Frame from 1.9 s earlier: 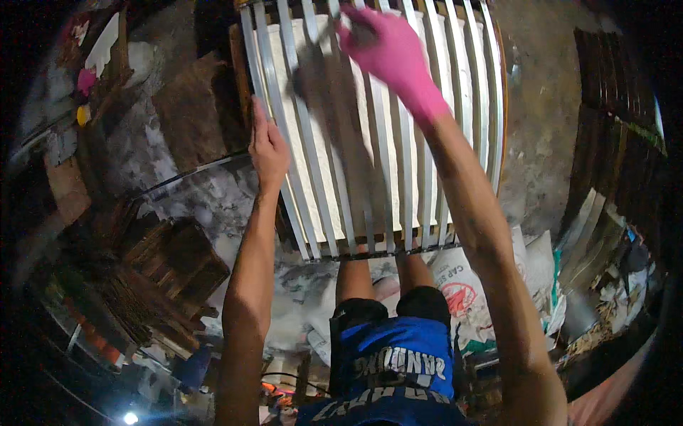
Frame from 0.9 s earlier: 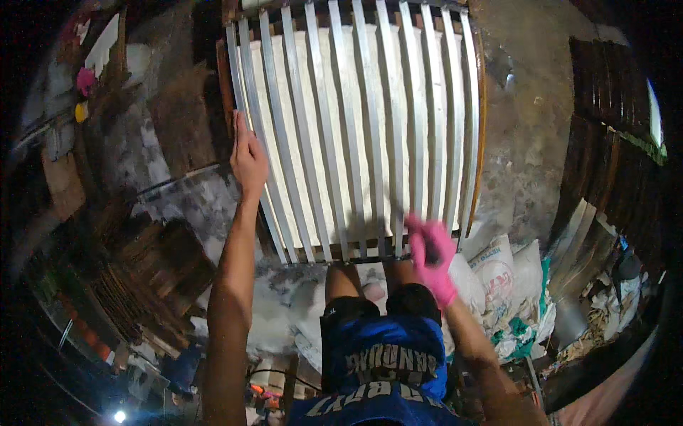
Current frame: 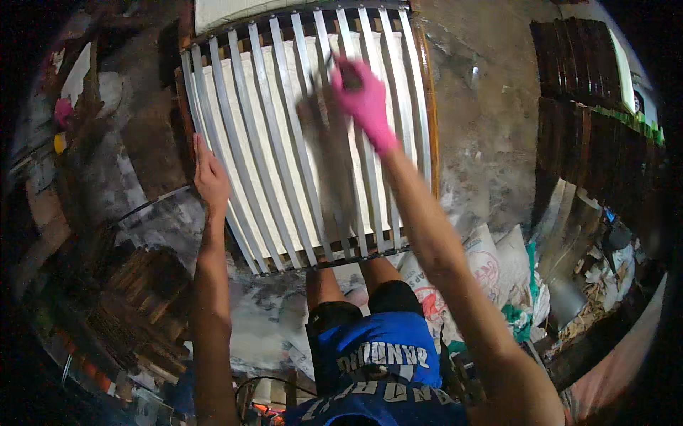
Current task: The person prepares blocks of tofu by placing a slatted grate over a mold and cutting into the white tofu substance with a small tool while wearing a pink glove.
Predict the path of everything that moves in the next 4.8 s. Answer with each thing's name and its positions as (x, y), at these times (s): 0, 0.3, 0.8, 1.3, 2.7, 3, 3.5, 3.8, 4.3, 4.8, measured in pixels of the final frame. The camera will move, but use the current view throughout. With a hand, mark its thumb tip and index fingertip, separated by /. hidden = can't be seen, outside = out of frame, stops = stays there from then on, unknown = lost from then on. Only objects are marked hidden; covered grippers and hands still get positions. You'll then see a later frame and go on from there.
slatted metal grate: (307, 138) (305, 139) (311, 139) (308, 130) (325, 425) (337, 407) (325, 285) (329, 233) hidden hidden
slatted metal grate: (153, 204) (153, 204) (153, 204) (153, 204) (153, 204) (153, 204) (153, 204) (153, 204) (159, 198) (178, 213)
small dark-handled knife: (344, 68) (400, 190) (407, 256) (412, 239) (520, 402) outside (391, 273) hidden hidden hidden
left hand: (208, 155)/(199, 136) (204, 161)/(195, 141) (204, 157)/(196, 139) (201, 160)/(192, 141) (225, 385)/(211, 360) (265, 380)/(269, 375) (273, 294)/(262, 290) (251, 295)/(248, 289) (180, 210)/(159, 198) (152, 233)/(158, 215)
right hand: (334, 74)/(341, 60) (398, 197)/(397, 180) (408, 262)/(404, 250) (409, 238)/(405, 225) (530, 385)/(555, 409) outside (343, 281)/(336, 273) (334, 232)/(334, 225) (383, 316)/(384, 310) (329, 365)/(332, 360)

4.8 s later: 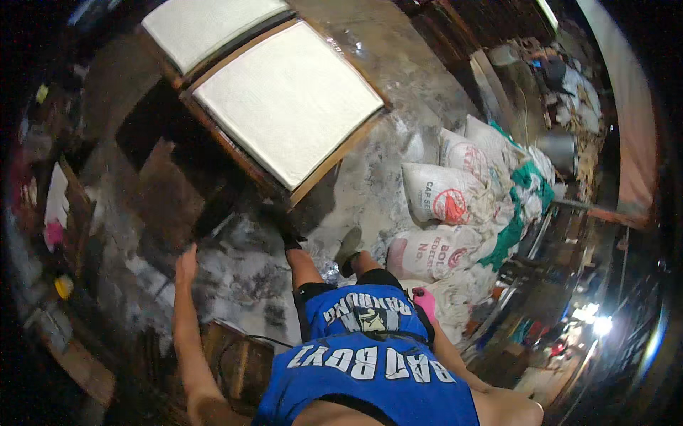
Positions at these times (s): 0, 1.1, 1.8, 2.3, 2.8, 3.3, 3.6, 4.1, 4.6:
slatted metal grate: (208, 234) (388, 229) (584, 101) outside hidden (261, 59) (288, 96) (286, 104) (283, 107)
small dark-handled knife: hidden hidden (564, 134) (567, 24) outside outside (252, 35) (252, 35) (248, 30)
left hand: (191, 263)/(191, 245) (369, 214)/(370, 190) (568, 88)/(573, 81) unknown
right hand: (415, 293)/(414, 289) (441, 251)/(443, 247) (560, 129)/(561, 120) (559, 14)/(555, 13) unknown

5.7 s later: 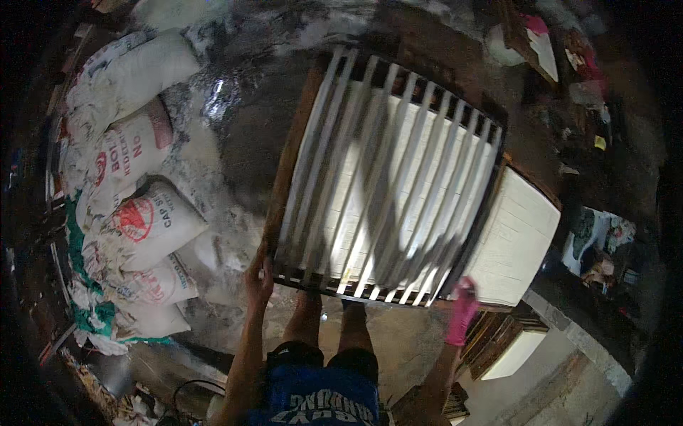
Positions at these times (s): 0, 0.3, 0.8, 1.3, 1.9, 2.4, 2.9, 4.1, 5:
slatted metal grate: (386, 179) (376, 177) (372, 197) (382, 186) (369, 193) (370, 197) (372, 191) (370, 192) (358, 191)
small dark-handled knife: (466, 288) (395, 162) (304, 297) (351, 171) (350, 243) (396, 156) (434, 120) (467, 148) (454, 310)
left hand: (270, 261)/(262, 244) (301, 163)/(292, 138) (305, 160)/(300, 134) (304, 163)/(301, 132) (292, 159)/(288, 134) (294, 161)/(292, 133) (288, 155)/(288, 132) (292, 150)/(290, 129) (273, 152)/(271, 132)
right hand: (466, 286)/(468, 278) (404, 181)/(404, 160) (296, 288)/(301, 272) (339, 164)/(348, 150) (342, 233)/(348, 219) (388, 159)/(392, 149) (425, 122)/(421, 116) (461, 145)/(458, 139) (436, 306)/(439, 295)

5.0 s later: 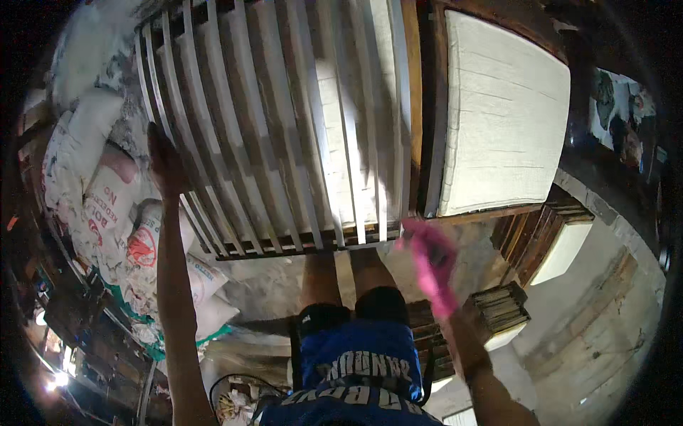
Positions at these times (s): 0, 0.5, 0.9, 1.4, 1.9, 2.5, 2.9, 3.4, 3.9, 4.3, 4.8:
slatted metal grate: (277, 122) (287, 129) (276, 123) (413, 138) (473, 118) (472, 119) (473, 116) (465, 118) (464, 118) (490, 144) (497, 128)
small dark-handled knife: (429, 247) (412, 254) (421, 135) (535, 171) (545, 161) (544, 157) (541, 153) (526, 203) (526, 201) (519, 154) (471, 34)
left hand: (162, 144)/(152, 129) (168, 143)/(158, 125) (161, 138)/(153, 120) (269, 126)/(250, 96) (415, 118)/(405, 89) (418, 115)/(405, 94) (416, 110)/(406, 86) (400, 194)/(385, 177) (402, 224)/(393, 207) (408, 163)/(387, 142) (436, 112)/(427, 78)
right hand: (399, 246)/(397, 229) (404, 232)/(407, 218) (417, 138)/(424, 120) (526, 160)/(531, 157) (542, 155)/(544, 153) (540, 150)/(540, 149) (538, 151)/(540, 149) (524, 196)/(526, 195) (523, 195)/(524, 196) (586, 196)/(588, 185) (466, 35)/(466, 24)

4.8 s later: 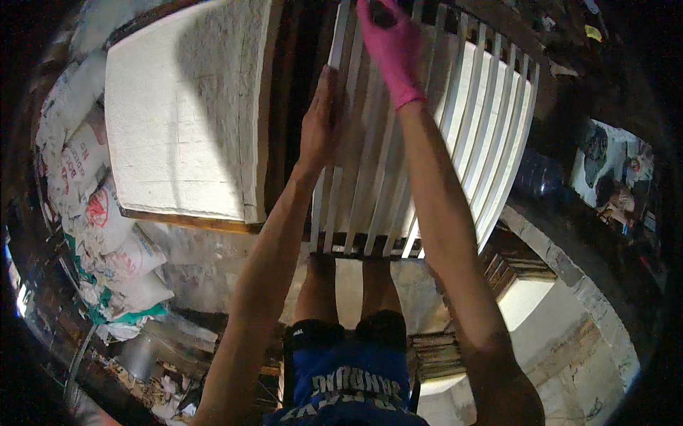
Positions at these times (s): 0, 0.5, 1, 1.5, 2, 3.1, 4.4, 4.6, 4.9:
slatted metal grate: (422, 133) (419, 124) (419, 138) (419, 141) (422, 147) (422, 142) (415, 141) (411, 147) (429, 142)
small dark-handled knife: (380, 15) (429, 157) (399, 270) (386, 289) (419, 214) (477, 118) (481, 230) (500, 263) (526, 107)
left hand: (344, 109)/(331, 68) (336, 112)/(322, 70) (332, 107)/(323, 73) (325, 109)/(315, 77) (319, 104)/(312, 73) (321, 93)/(314, 67) (299, 100)/(295, 76) (293, 101)/(290, 78) (319, 97)/(302, 70)
right hand: (371, 15)/(377, 6) (402, 137)/(406, 118) (389, 243)/(390, 229) (383, 259)/(382, 252) (407, 193)/(414, 178) (474, 119)/(484, 111) (477, 212)/(481, 202) (488, 243)/(491, 233) (514, 108)/(523, 101)

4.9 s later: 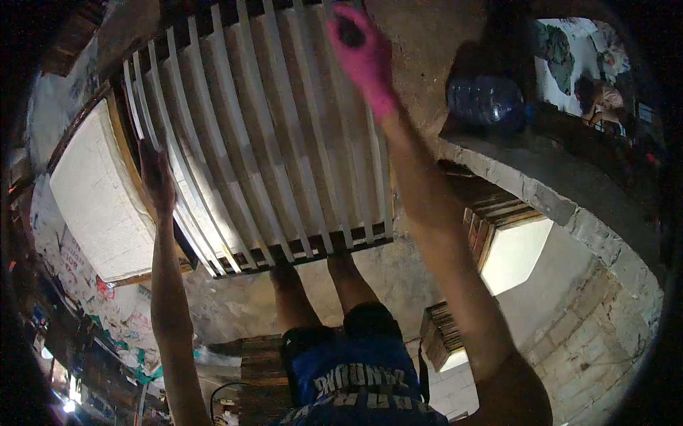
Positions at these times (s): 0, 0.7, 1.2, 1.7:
slatted metal grate: (261, 138) (237, 174) (258, 341) (303, 257)
small dark-handled knife: (347, 30) (459, 267) outside (317, 253)
left hand: (156, 158)/(140, 144) (130, 200)/(108, 199) (206, 359)/(203, 360) (295, 321)/(287, 317)
right hand: (330, 42)/(337, 26) (451, 253)/(460, 238) outside (311, 254)/(306, 246)

